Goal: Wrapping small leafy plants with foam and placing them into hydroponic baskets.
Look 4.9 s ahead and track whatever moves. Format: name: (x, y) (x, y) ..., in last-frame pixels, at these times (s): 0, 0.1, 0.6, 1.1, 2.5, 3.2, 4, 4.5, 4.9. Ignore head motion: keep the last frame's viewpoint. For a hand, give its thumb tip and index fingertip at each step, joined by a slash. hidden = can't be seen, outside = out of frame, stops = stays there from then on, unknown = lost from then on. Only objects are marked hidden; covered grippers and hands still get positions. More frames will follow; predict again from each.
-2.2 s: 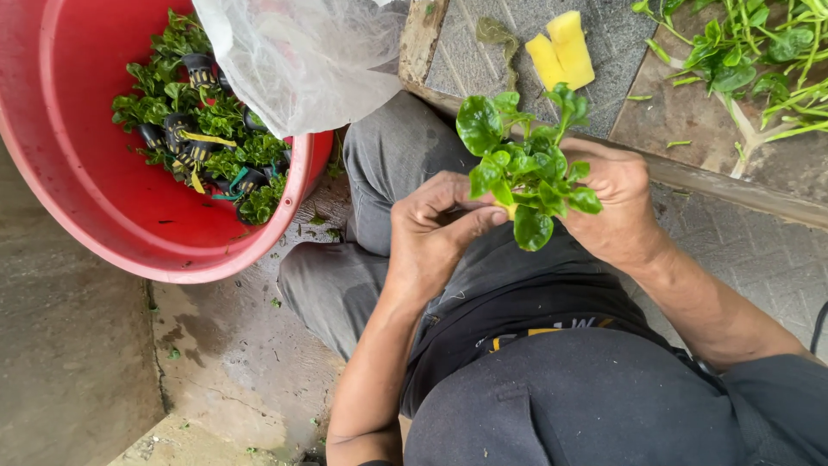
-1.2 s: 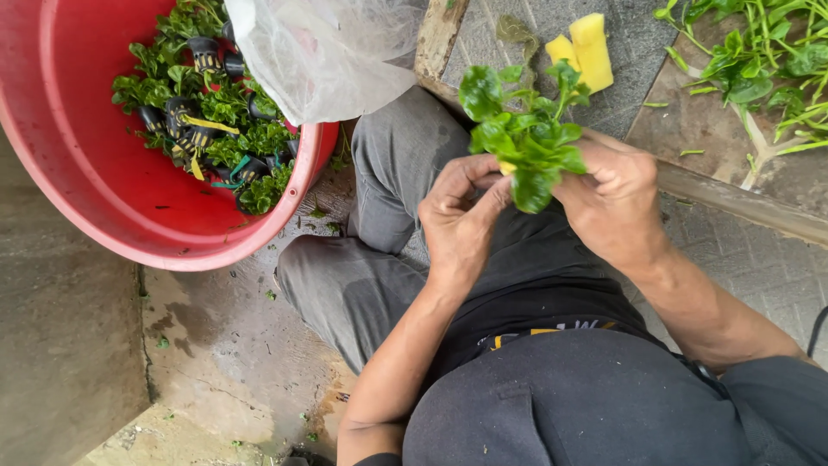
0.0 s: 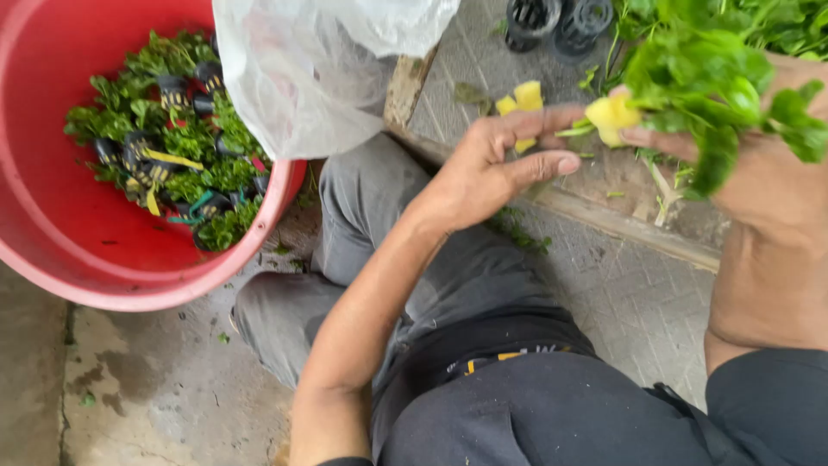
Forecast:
bunch of leafy green seedlings: (699, 88) (757, 92) outside (704, 145) (611, 130) (627, 100) (629, 97) (580, 147) (553, 142)
yellow foam collar: (612, 115) (647, 123) (739, 77) (592, 179) (550, 155) (532, 174) (543, 162) (496, 193) (495, 199)
black plastic net pot: (530, 21) (530, 21) (552, 37) (503, 173) (523, 183) (540, 171) (543, 164) (504, 190) (499, 195)
left hand: (570, 168)/(577, 141) (567, 174)/(570, 160) (552, 75)/(526, 5) (510, 201)/(478, 139) (539, 208)/(510, 143) (519, 219)/(488, 175) (502, 216)/(490, 171) (496, 225)/(478, 169) (501, 232)/(478, 181)
right hand: (639, 126)/(658, 90) (676, 136)/(685, 98) (754, 107)/(783, 62) (812, 130)/(813, 64) (563, 179)/(564, 131) (593, 154)/(565, 124) (589, 160)/(566, 131) (543, 183)/(527, 148) (538, 187)/(512, 140)

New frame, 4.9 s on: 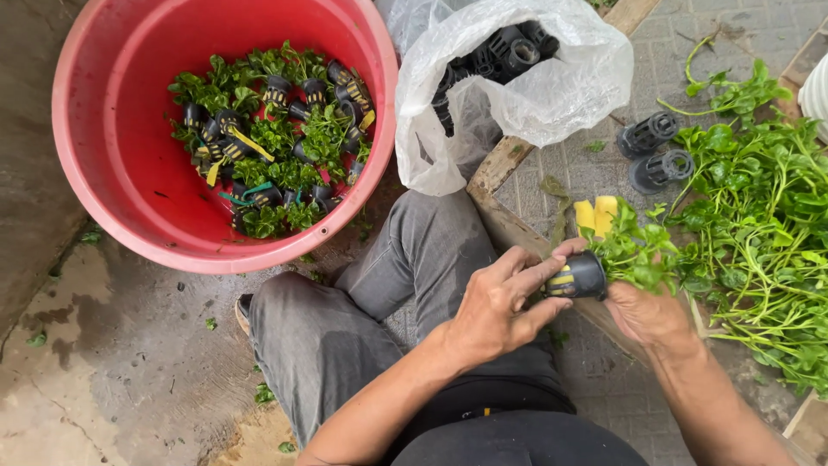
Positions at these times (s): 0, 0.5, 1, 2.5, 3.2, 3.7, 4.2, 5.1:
bunch of leafy green seedlings: (634, 250) (625, 252) (559, 250) (561, 240) (557, 235) (473, 185) (487, 177) (483, 203)
yellow foam collar: (563, 278) (547, 271) hidden hidden hidden hidden hidden hidden
black plastic net pot: (577, 276) (564, 270) (536, 288) (539, 279) (534, 275) (506, 224) (519, 217) (501, 245)
left hand: (563, 308)/(561, 258) (532, 303)/(540, 236) (538, 291)/(549, 261) (536, 283)/(552, 266) (546, 293)/(547, 278) (520, 231)/(525, 208) (529, 228)/(531, 201) (521, 256)/(518, 232)
right hand: (604, 282)/(588, 235) (581, 275)/(574, 247) (548, 291)/(538, 267) (568, 305)/(567, 279) (541, 312)/(543, 290) (560, 275)/(572, 256) (526, 274)/(528, 268) (522, 297)/(519, 288)

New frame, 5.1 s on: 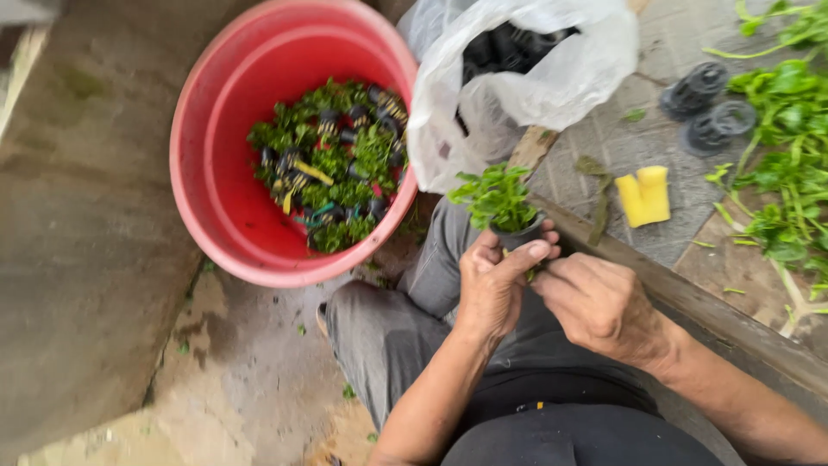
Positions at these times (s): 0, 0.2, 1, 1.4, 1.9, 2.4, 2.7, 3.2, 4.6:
bunch of leafy green seedlings: (494, 198) (472, 216) hidden hidden hidden hidden hidden hidden hidden
yellow foam strip: (643, 197) (643, 197) (643, 197) (652, 190) (632, 258) (559, 261) (500, 231) (546, 199) (605, 268)
olive-green fabric wick: (600, 188) (600, 188) (600, 188) (600, 188) (600, 188) (600, 188) (587, 181) (578, 229) hidden
left hand: (541, 245)/(537, 221) (528, 262)/(519, 228) (586, 255)/(594, 223) (609, 280)/(622, 258) (659, 259)/(661, 238) (558, 279)/(573, 267) (503, 248)/(522, 234) (574, 216)/(574, 215) (643, 297)/(663, 282)
right hand: (548, 287)/(540, 279) (552, 267)/(536, 269) (663, 291)/(671, 275) (678, 198)/(722, 163) (691, 266)/(702, 226) (636, 250)/(629, 233) (614, 182)/(623, 171) (611, 256)/(603, 239) outside

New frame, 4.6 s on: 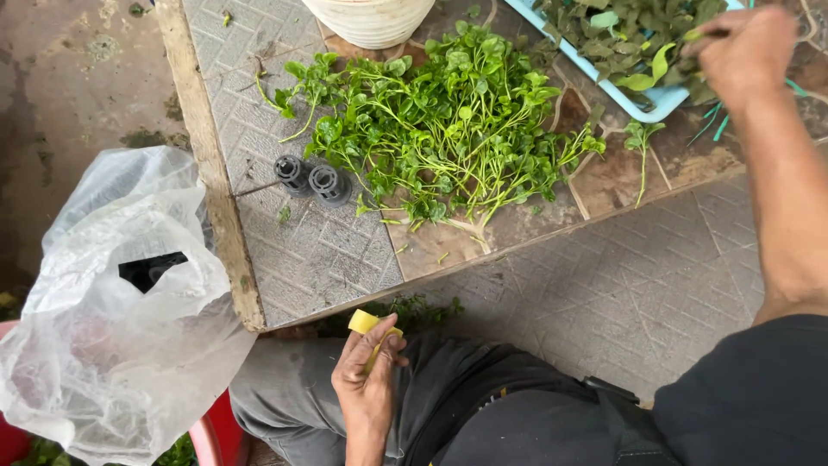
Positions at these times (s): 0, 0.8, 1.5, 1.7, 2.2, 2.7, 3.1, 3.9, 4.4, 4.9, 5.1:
yellow foam strip: (371, 329) (362, 329) (304, 337) (259, 373) (292, 330) (333, 375) (279, 366) (263, 368) (270, 385) (305, 362) (304, 357)
lime-green fabric wick: hidden hidden (345, 310) (308, 331) (340, 358) (297, 324) (312, 345) (316, 343) (334, 387) (346, 363) (350, 361)
left hand: (391, 340)/(390, 317) (383, 341)/(382, 322) (328, 325)/(340, 314) (258, 354)/(272, 338) (327, 337)/(333, 324) (369, 376)/(371, 368) (332, 364)/(321, 341) (314, 359)/(312, 344) (296, 384)/(213, 342) (290, 364)/(311, 351) (306, 372)/(307, 355)

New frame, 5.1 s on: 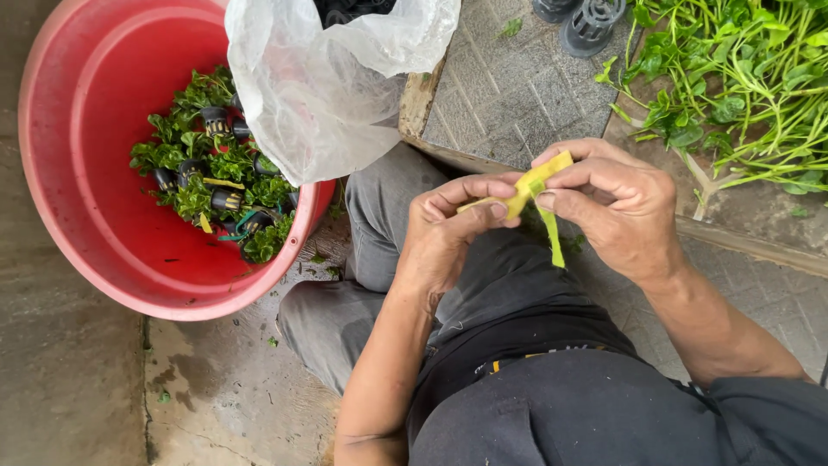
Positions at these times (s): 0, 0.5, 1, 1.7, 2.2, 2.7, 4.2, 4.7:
yellow foam strip: (523, 190) (519, 186) (514, 190) (520, 164) (519, 152) (531, 142) (551, 126) (550, 142)
lime-green fabric wick: (550, 228) (543, 233) (543, 245) (547, 200) (545, 180) (558, 172) hidden (541, 163)
small leafy green sprig: hidden hidden hidden hidden hidden outside (531, 98) (531, 103)
left hand: (500, 205)/(508, 190) (504, 204)/(504, 176) (513, 199)/(504, 172) (501, 166)/(506, 159) (512, 163)/(513, 147) (521, 152)/(526, 140) (540, 148)/(542, 137) (538, 147)/(537, 143)
right hand: (547, 196)/(549, 185) (536, 198)/(541, 189) (530, 193)/(539, 191) unknown

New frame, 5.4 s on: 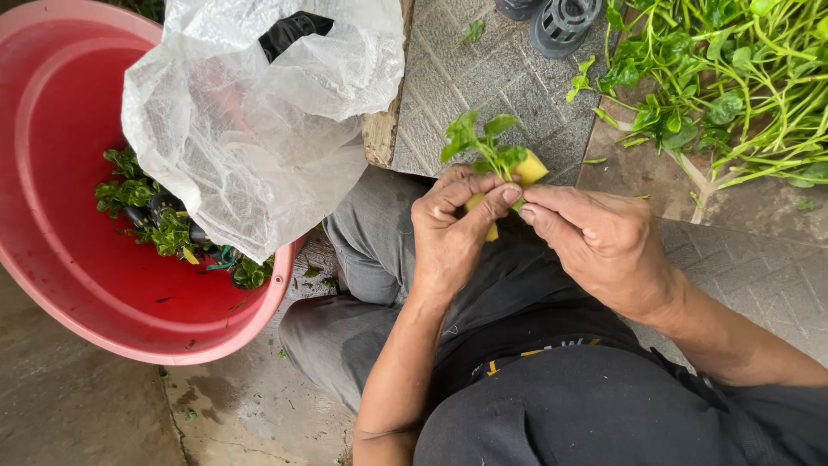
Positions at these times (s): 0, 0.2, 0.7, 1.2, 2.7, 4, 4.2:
yellow foam strip: (517, 175) (519, 185) (524, 189) (522, 183) (577, 184) (517, 189) (518, 183)
lime-green fabric wick: (519, 207) (522, 209) (532, 223) hidden hidden (520, 211) (521, 210)
small leafy green sprig: (483, 145) (492, 145) (485, 144) (484, 153) (504, 221) (466, 164) (460, 153)
broad-leaved green sprig: hidden hidden hidden hidden hidden (753, 6) (716, 15)
left hand: (514, 196)/(512, 180) (514, 194)/(511, 184) (511, 199)/(514, 193) (507, 204)/(506, 189) (548, 209)/(541, 203) (508, 203)/(505, 193) (508, 193)/(507, 184)
right hand: (530, 212)/(531, 191) (545, 207)/(546, 190) (540, 209)/(541, 191) (539, 211)/(549, 199) (618, 164)/(627, 143) (707, 53)/(698, 52) (674, 84)/(673, 70)

